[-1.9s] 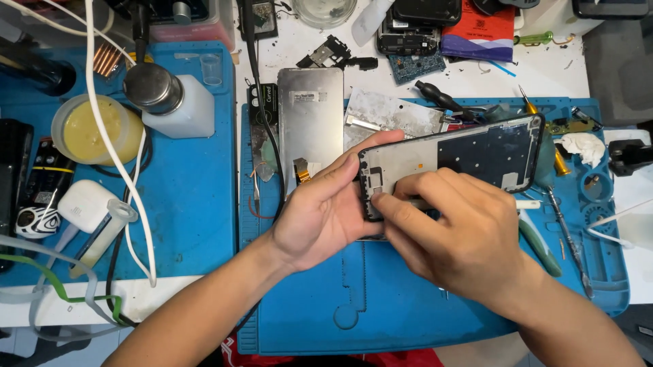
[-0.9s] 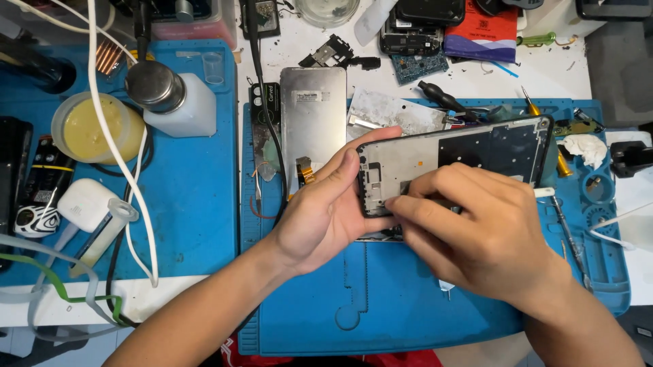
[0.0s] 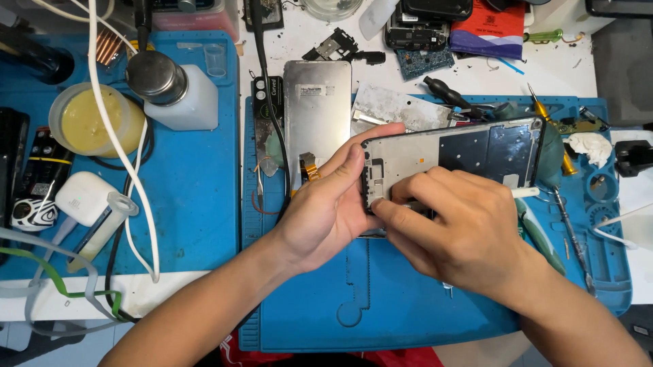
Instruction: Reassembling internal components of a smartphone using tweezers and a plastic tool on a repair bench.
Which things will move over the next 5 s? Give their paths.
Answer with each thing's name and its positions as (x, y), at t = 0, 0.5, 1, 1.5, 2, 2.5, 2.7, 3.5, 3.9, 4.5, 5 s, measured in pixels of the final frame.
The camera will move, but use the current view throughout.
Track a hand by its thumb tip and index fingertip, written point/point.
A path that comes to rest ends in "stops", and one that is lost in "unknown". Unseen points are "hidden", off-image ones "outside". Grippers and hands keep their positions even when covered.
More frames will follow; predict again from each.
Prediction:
smartphone mid-frame: (451, 165) (447, 167) (447, 167) (447, 167) (447, 166) (447, 163) (444, 164) (446, 166) (446, 163) (439, 159) (448, 168)
right hand: (382, 211)/(382, 205) (381, 207)/(378, 205) (382, 204)/(376, 204) (383, 210)/(378, 208) (389, 199)/(380, 199) (390, 198)/(380, 197) (386, 202)/(377, 200) (378, 207)/(379, 199) (385, 204)/(384, 200) (386, 200)/(383, 198) (380, 211)/(379, 204)

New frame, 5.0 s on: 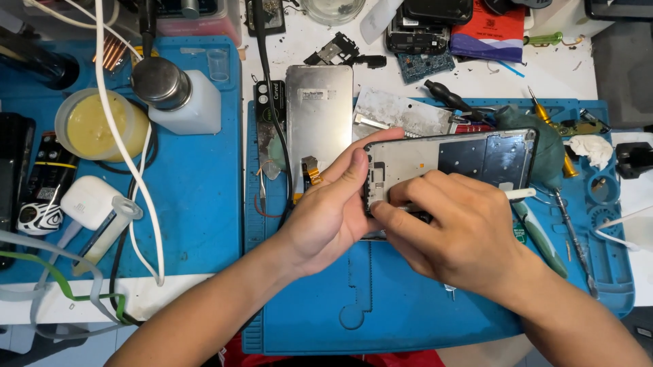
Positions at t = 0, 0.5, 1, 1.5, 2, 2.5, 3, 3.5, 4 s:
smartphone mid-frame: (449, 171) (444, 169) (443, 168) (438, 167) (433, 160) (429, 154) (440, 143) (422, 135) (412, 131)
white-handled craft knife: (458, 202) (452, 202) (452, 202) (449, 203) (441, 204) (425, 211) (410, 218) (443, 182) (393, 221)
left hand: (361, 148)/(402, 130) (359, 148)/(397, 129) (361, 148)/(399, 129) (359, 147)/(398, 127) (356, 144)/(395, 120) (351, 144)/(388, 114) (369, 159)/(397, 125) (341, 142)/(369, 111) (334, 135)/(365, 106)
right hand: (382, 214)/(381, 208) (382, 212)/(378, 203) (386, 208)/(378, 198) (388, 214)/(377, 206) (387, 212)/(370, 200) (375, 223)/(382, 181) (391, 208)/(389, 209) (396, 186)/(422, 188) (372, 219)/(353, 206)

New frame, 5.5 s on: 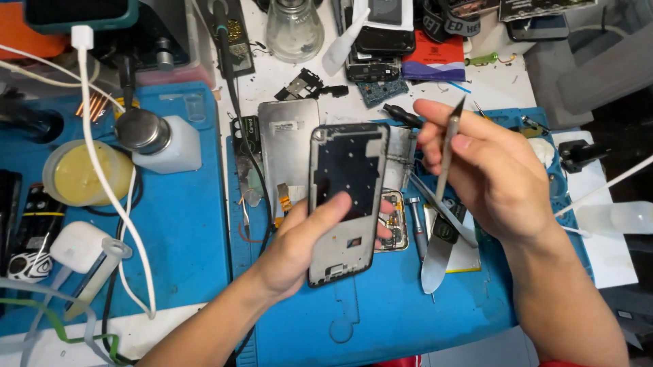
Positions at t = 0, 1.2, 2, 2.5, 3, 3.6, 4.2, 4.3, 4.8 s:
smartphone mid-frame: (346, 202) (288, 195) (281, 195) (283, 197) (282, 195) (302, 202) stops
white-handled craft knife: (446, 163) (500, 212) (492, 229) (499, 230) (494, 231) (464, 234) (459, 224) (462, 226) (450, 217)
left hand: (347, 198)/(387, 206) (289, 232)/(302, 139) (274, 229)/(292, 136) (272, 225)/(292, 136) (274, 224)/(291, 137) (292, 226)/(327, 178) (294, 226)/(327, 182) (295, 225)/(328, 151) (304, 223)/(320, 180)
right hand: (456, 137)/(423, 105) (417, 201)/(420, 201) (417, 206)/(422, 214) (422, 204)/(429, 217) (422, 204)/(427, 217) (392, 204)/(391, 202) (391, 200)/(388, 198) (392, 201)/(391, 199) (385, 195)/(382, 196)

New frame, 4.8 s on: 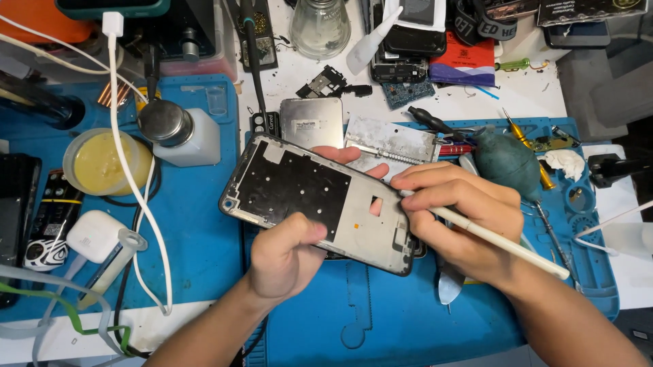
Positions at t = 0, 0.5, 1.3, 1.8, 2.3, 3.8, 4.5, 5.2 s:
smartphone mid-frame: (318, 204) (309, 194) (308, 199) (300, 196) (307, 200) (309, 205) (325, 215) (352, 229)
white-handled craft knife: (477, 230) (466, 227) (480, 223) (483, 222) (485, 226) (483, 244) (445, 260) (428, 252)
left hand: (322, 226)/(339, 183) (358, 213)/(324, 130) (346, 215)/(366, 192) (346, 215)/(357, 172) (352, 223)/(359, 176) (353, 227)/(357, 187) (363, 240)/(355, 151) (375, 266)/(347, 265)
right hand: (409, 204)/(406, 204) (399, 203)/(397, 209) (404, 205)/(410, 211) (409, 198)/(414, 205) (410, 198)/(416, 207) (404, 207)/(408, 207) (402, 231)/(383, 210) (395, 214)/(376, 190)

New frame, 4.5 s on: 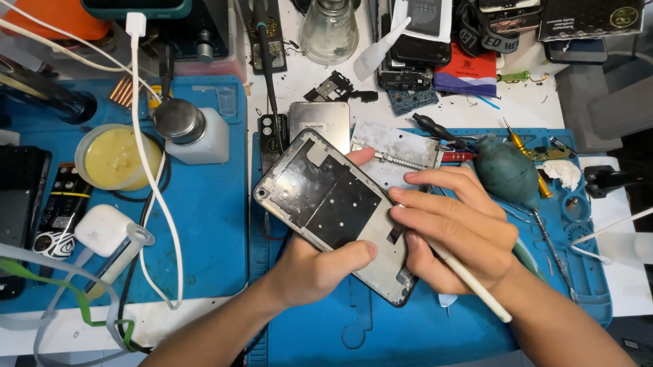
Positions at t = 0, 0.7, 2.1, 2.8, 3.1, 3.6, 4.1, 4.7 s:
smartphone mid-frame: (337, 215) (361, 230) (321, 199) (316, 199) (317, 199) (316, 197) (322, 207) (329, 213)
white-handled craft knife: (453, 261) (435, 253) (490, 269) (487, 272) (487, 272) (486, 270) (473, 268) (467, 267)
left hand: (373, 240)/(368, 154) (382, 266)/(356, 264) (344, 216)/(343, 184) (341, 213)/(334, 165) (341, 210)/(335, 148) (342, 214)/(329, 169) (359, 224)/(375, 200) (364, 227)/(361, 173)
right hand: (412, 232)/(393, 212) (404, 216)/(387, 193) (436, 231)/(432, 227) (439, 236)/(436, 234) (441, 235)/(437, 236) (436, 231)/(435, 230) (418, 228)/(423, 224) (413, 230)/(412, 218)

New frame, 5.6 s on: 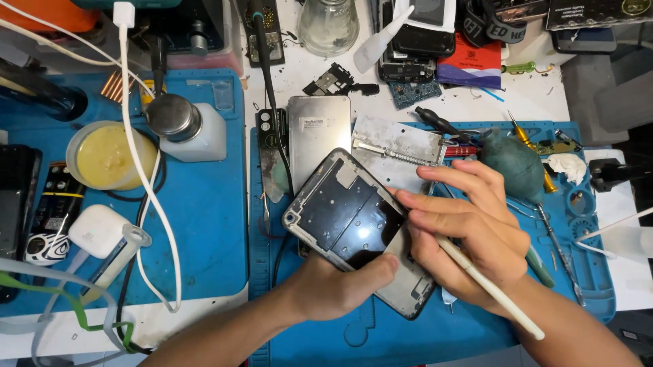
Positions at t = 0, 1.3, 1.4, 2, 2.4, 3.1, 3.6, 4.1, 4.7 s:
smartphone mid-frame: (361, 232) (389, 265) (388, 264) (380, 245) (382, 248) (378, 247) (377, 242) (381, 246) (372, 230)
white-handled craft knife: (469, 269) (496, 267) (498, 266) (510, 261) (503, 260) (499, 258) (517, 255) (483, 230) (508, 203)
left hand: (397, 259)/(367, 276) (400, 294)/(444, 263) (405, 287)/(445, 257) (315, 178)/(446, 239) (326, 176)/(445, 237) (326, 173)/(444, 238) (328, 171)/(440, 234) (349, 175)/(437, 236) (332, 164)/(422, 212)
right hand: (415, 221)/(414, 219) (455, 216)/(452, 212) (457, 217)/(454, 211) (480, 247)/(461, 199) (477, 244)/(457, 198) (480, 245)/(452, 195) (510, 268)/(486, 207) (466, 224)/(460, 190) (520, 280)/(489, 140)

